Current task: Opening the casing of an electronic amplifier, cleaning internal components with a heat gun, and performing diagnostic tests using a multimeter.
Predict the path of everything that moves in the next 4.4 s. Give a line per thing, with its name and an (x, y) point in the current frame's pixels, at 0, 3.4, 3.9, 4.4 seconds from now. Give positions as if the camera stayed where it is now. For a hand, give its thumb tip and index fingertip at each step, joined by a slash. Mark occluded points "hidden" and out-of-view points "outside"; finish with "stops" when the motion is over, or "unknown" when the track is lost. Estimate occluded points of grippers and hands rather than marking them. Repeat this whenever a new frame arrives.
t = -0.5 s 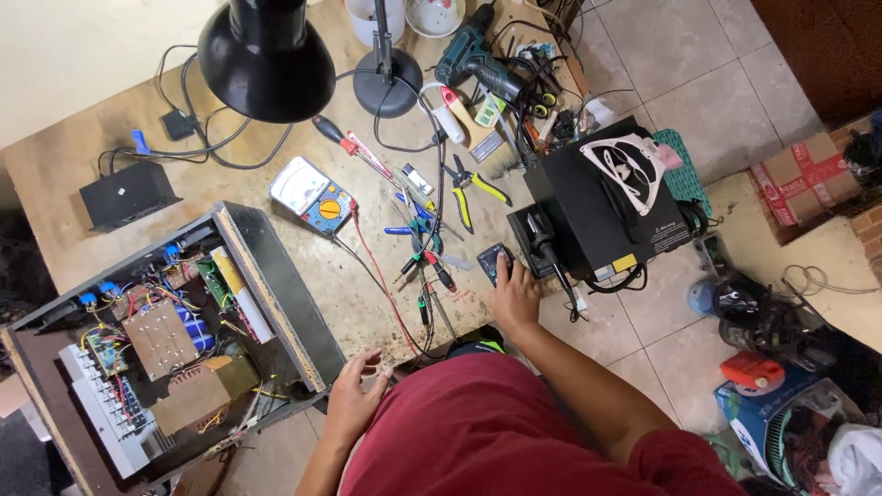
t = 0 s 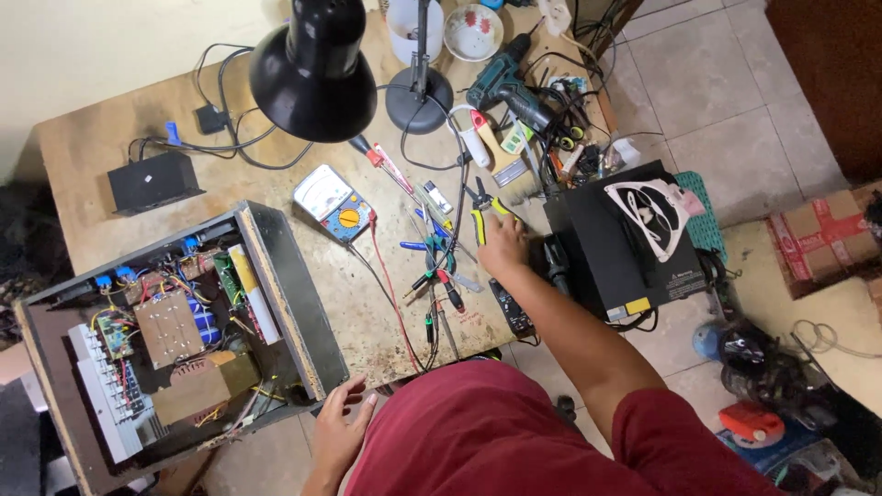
black test lead cable: hidden (533, 82) (539, 57) (550, 59)
right hand: (481, 247)/(488, 218) (534, 82)/(539, 84) (546, 50)/(546, 50) (566, 36)/(566, 35)

